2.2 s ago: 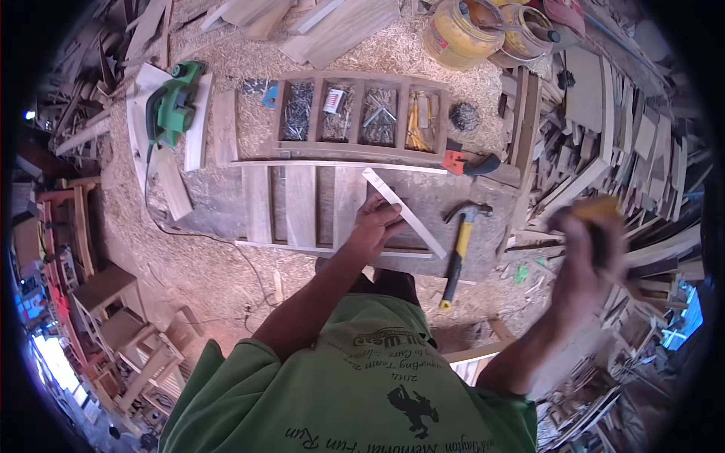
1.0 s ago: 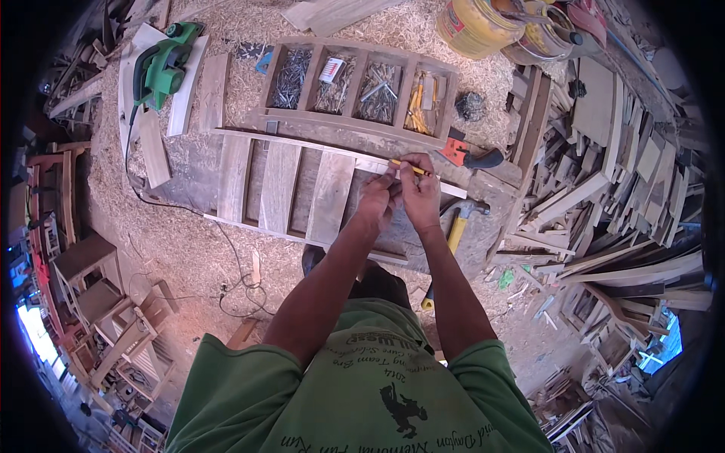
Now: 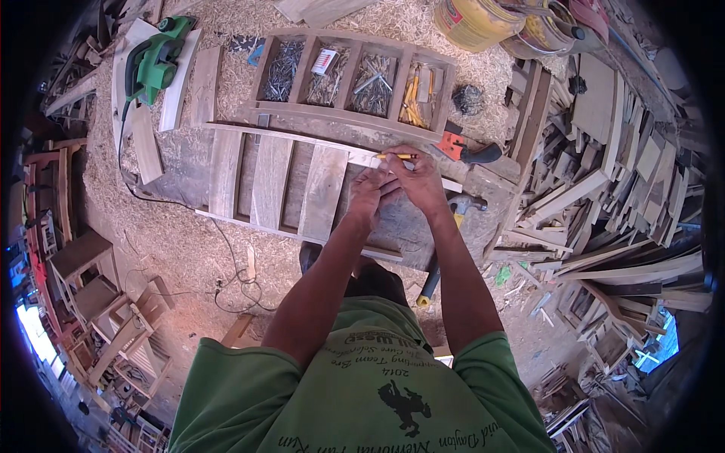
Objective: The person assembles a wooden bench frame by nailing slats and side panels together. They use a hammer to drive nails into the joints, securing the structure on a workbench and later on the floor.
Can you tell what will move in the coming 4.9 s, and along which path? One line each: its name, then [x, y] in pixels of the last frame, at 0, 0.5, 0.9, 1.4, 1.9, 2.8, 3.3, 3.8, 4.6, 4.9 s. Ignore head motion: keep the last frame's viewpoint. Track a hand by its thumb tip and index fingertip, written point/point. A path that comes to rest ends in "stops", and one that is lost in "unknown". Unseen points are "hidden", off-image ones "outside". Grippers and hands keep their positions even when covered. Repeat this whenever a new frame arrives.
thin pale wooden strip: [407, 169] [405, 167] [402, 173] [391, 235] [388, 231] [384, 234] [383, 235] [390, 231] [210, 99] [210, 99]
yellow pencil: [397, 156] [417, 181] [433, 203] [417, 226] [413, 218] [364, 250] [364, 253] [369, 259] hidden hidden
left hand: [382, 162]/[391, 167] [385, 163]/[389, 167] [381, 155]/[385, 162] [329, 196]/[332, 192] [346, 210]/[341, 207] [344, 214]/[344, 209] [346, 215]/[343, 211] [347, 215]/[349, 209] [165, 151]/[156, 150] [164, 156]/[160, 159]
right hand: [388, 157]/[388, 155] [397, 158]/[397, 147] [423, 211]/[430, 186] [414, 245]/[410, 223] [412, 234]/[405, 215] [361, 247]/[359, 236] [359, 247]/[358, 235] [358, 262]/[361, 248] unknown

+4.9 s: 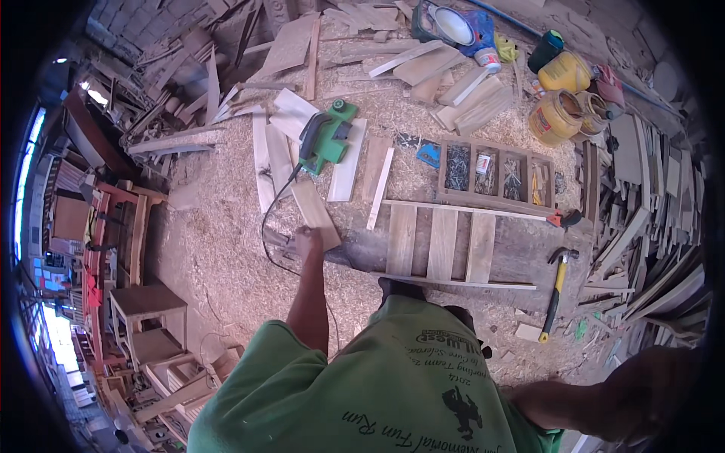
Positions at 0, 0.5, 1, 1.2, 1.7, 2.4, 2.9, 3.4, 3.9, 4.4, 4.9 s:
ladder-like slatted wooden frame: [462, 246] [462, 246] [462, 246] [462, 246] [460, 248] [486, 242] [483, 239] [491, 242] [488, 246] stops
wide brown wooden slat: [374, 169] [387, 158] [417, 166] [504, 248] [551, 343] [564, 304] [537, 258] [536, 251] [517, 246] [506, 247] [507, 246]
left hand: [315, 225]/[306, 227] [381, 177]/[366, 178] [397, 180]/[396, 182] [471, 256]/[473, 254] [471, 228]/[470, 205] [482, 243]/[498, 230] [481, 243]/[496, 229] [532, 256]/[535, 230] [533, 256]/[533, 241] [528, 261]/[528, 242] [532, 259]/[530, 246]

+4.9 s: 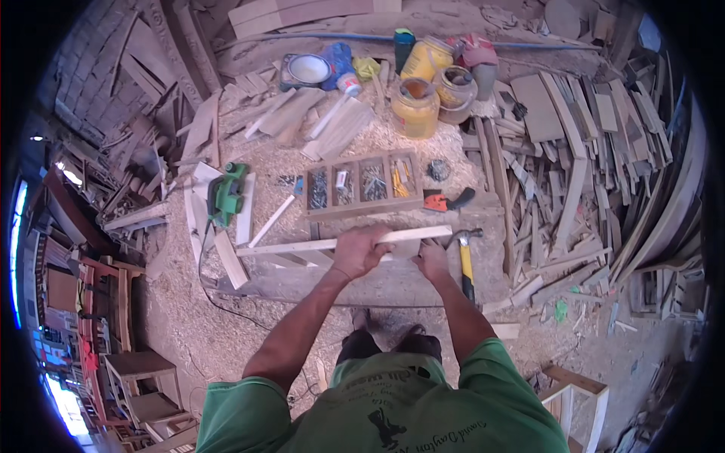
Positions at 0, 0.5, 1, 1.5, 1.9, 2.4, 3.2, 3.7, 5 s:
claw hammer with yellow and black handle: [467, 266] [467, 266] [467, 266] [467, 266] [469, 267] [465, 275] [452, 265] [459, 271] [442, 247]
ladder-like slatted wooden frame: [346, 250] [346, 250] [341, 247] [343, 244] [343, 251] [346, 253] [326, 256] stops
left hand: [393, 248]/[388, 237] [391, 248]/[389, 230] [391, 243]/[391, 227] [393, 239]/[390, 227] [396, 249]/[394, 233] [395, 255]/[391, 239] [331, 196]/[331, 184] [335, 190]/[336, 183] [323, 174]/[318, 170]
right hand: [414, 261]/[413, 242] [424, 264]/[428, 243] [408, 238]/[410, 227] [411, 237]/[413, 228] [466, 280]/[477, 268] [445, 267]/[447, 273] [441, 258]/[452, 256] [449, 266]/[460, 257] [432, 240]/[437, 248]

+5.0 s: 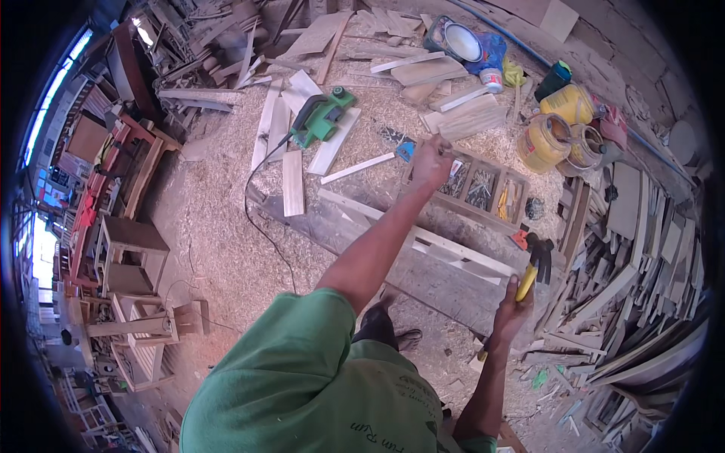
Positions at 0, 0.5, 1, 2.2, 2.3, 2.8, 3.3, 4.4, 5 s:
claw hammer with yellow and black handle: [523, 290] [524, 289] [525, 310] [523, 316] [523, 318] [524, 315] [521, 311] [550, 327] [595, 378]
ladder-like slatted wooden frame: [417, 236] [417, 236] [443, 240] [438, 239] [442, 237] [435, 236] [436, 234] [430, 236] [437, 240]
small steel nail: [445, 151] [469, 193] [493, 244] [497, 250] hidden hidden hidden [492, 251] hidden
left hand: [445, 154]/[441, 147] [465, 233]/[467, 227] [488, 244]/[488, 242] [489, 255]/[496, 247] [484, 256]/[496, 242] [475, 252]/[485, 237] [485, 255]/[490, 237] [487, 259]/[489, 242] [483, 261]/[487, 246]
right hand: [514, 277]/[512, 284] [512, 272]/[524, 266] [510, 294]/[536, 276] [510, 308]/[534, 282] [510, 307]/[534, 283] [507, 307]/[532, 284] [507, 308]/[531, 287] [535, 313]/[574, 288] [562, 340]/[619, 331]

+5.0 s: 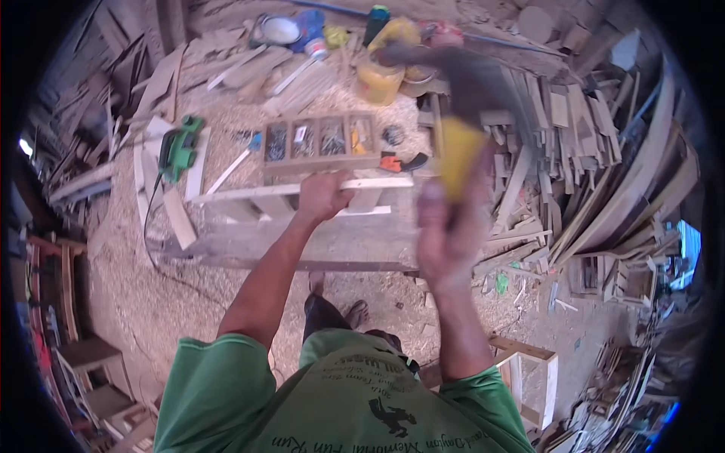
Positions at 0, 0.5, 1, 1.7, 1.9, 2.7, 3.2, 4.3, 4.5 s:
claw hammer with yellow and black handle: [457, 176] [404, 191] [409, 197] [436, 255] [444, 292] [395, 220] [381, 218] [425, 283] [435, 311]
ladder-like slatted wooden frame: [304, 198] [298, 200] [298, 205] [305, 203] [310, 219] [316, 236] [314, 236] [312, 235] [309, 230]
wide brown wooden slat: [365, 200] [363, 201] [364, 205] [364, 210] [366, 220] [371, 238] [367, 236] [363, 239] [366, 229]
left hand: [354, 194]/[351, 181] [355, 195]/[350, 183] [356, 201]/[353, 189] [358, 199]/[355, 186] [360, 191]/[356, 185] [367, 220]/[354, 187] [367, 219]/[357, 186] [346, 208]/[338, 195] [345, 202]/[336, 193]
right hand: [426, 190]/[477, 143] [401, 208]/[410, 170] [405, 210]/[421, 173] [430, 262]/[450, 236] [437, 296]/[458, 276] [388, 228]/[399, 208] [379, 225]/[390, 207] [419, 286]/[438, 272] [428, 312]/[447, 303]

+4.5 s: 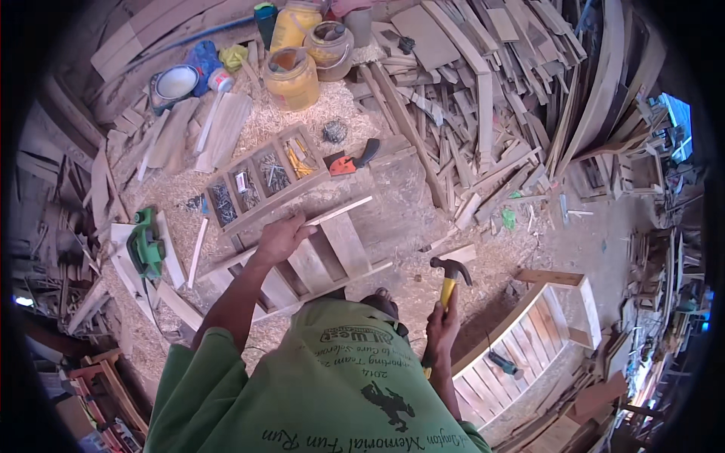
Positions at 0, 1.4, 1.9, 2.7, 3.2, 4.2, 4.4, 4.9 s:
claw hammer with yellow and black handle: [444, 300] [444, 244] [435, 257] [395, 221] [391, 222] [396, 224] [402, 235] [398, 243]
ladder-like slatted wooden frame: [294, 267] [295, 249] [297, 249] [290, 268] [290, 268] [289, 251] stops
wide brown wooden slat: [346, 246] [355, 220] [356, 221] [344, 232] [344, 232] [344, 226] [343, 227] hidden
small steel nail: hidden hidden hidden hidden [230, 201] [339, 211] [340, 212] [346, 211]
left hand: [313, 231]/[301, 224] [347, 229]/[313, 220] [348, 229]/[315, 222] [237, 214]/[236, 211] [230, 205]/[231, 201] [336, 218]/[339, 212] [338, 219]/[340, 213] [344, 218]/[343, 212]
right hand: [437, 304]/[454, 286] [412, 255]/[428, 215] [400, 264]/[401, 238] [381, 220]/[394, 203] [376, 221]/[390, 207] [390, 231]/[396, 196] [400, 249]/[402, 206] [396, 257]/[391, 222]

